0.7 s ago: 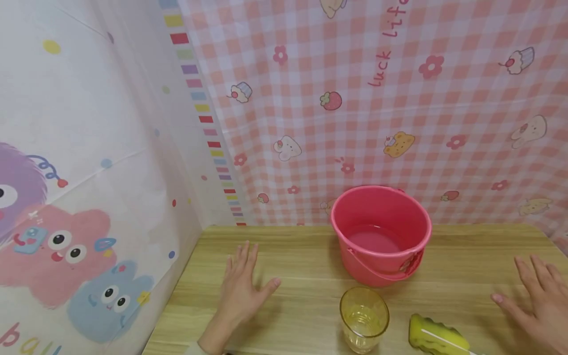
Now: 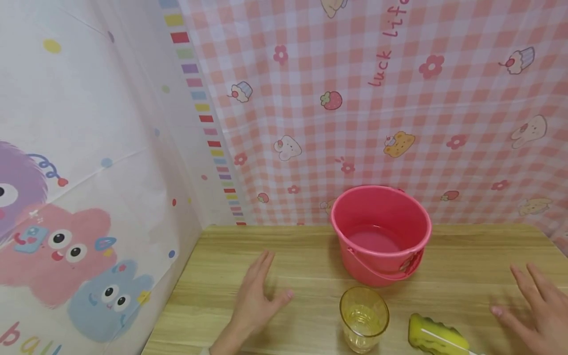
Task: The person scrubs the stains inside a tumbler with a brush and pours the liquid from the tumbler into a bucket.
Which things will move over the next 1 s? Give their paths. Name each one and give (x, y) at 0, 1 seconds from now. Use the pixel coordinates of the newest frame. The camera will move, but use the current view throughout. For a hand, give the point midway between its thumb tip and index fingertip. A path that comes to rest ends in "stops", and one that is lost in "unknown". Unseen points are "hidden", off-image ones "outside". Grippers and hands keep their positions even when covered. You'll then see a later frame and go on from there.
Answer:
left hand: (283, 266) (306, 282)
right hand: (492, 276) (490, 303)

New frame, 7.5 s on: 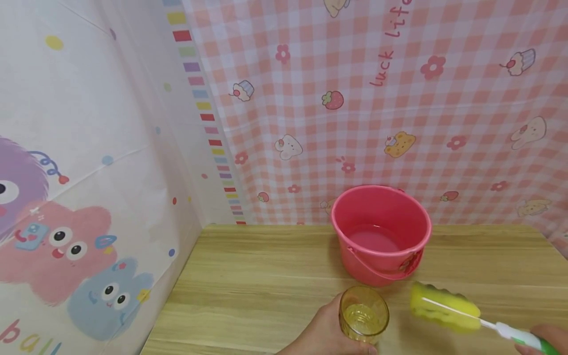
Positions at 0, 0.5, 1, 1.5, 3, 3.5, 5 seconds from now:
yellow sponge brush with green and white handle: hidden hidden (423, 303) (404, 300) (378, 304) (372, 305) (365, 318)

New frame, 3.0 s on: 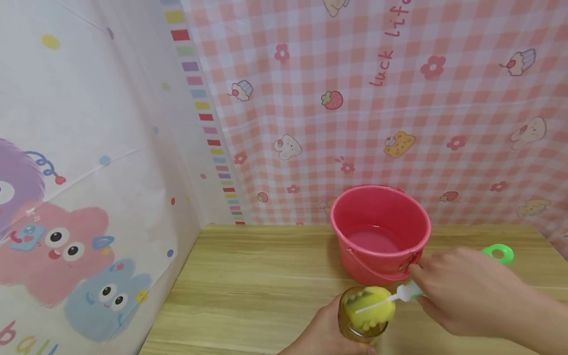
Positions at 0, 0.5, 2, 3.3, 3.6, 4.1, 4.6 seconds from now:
yellow sponge brush with green and white handle: (377, 305) (371, 306) (364, 319) (357, 323) (355, 322) (362, 315) (363, 316)
right hand: (417, 291) (404, 281) (379, 296) (368, 310) (363, 302) (367, 290) (375, 293)

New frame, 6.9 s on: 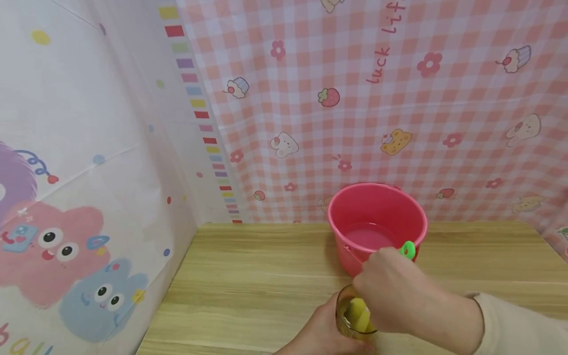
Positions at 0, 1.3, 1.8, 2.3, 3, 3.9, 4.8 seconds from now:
right hand: (375, 292) (376, 277) (378, 286) (369, 283) (373, 272) (373, 287) (370, 272)

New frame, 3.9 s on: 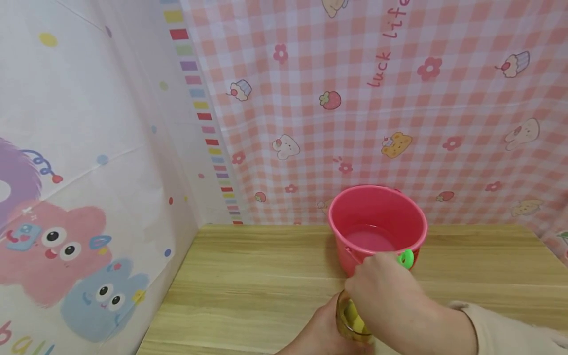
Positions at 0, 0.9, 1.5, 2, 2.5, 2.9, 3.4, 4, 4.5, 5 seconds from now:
yellow sponge brush with green and white handle: (357, 319) (358, 308) (367, 308) (361, 314) (358, 310) (362, 304) (369, 304) (369, 311) (361, 309) (358, 305)
right hand: (373, 288) (371, 273) (384, 277) (380, 284) (374, 279) (377, 273) (390, 275) (390, 285) (377, 281) (369, 271)

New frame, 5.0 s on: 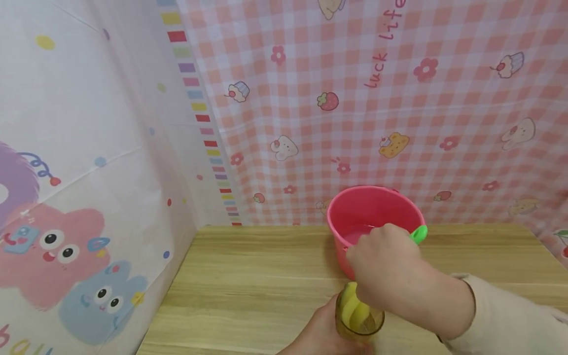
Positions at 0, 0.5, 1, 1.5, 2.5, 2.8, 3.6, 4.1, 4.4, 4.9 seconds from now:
yellow sponge brush with green and white handle: (356, 305) (365, 297) (370, 302) (372, 309) (357, 300) (364, 296) (374, 307) (361, 305) (357, 301) (367, 297)
right hand: (367, 271) (378, 260) (387, 264) (387, 273) (373, 264) (379, 260) (398, 276) (387, 281) (384, 277) (397, 272)

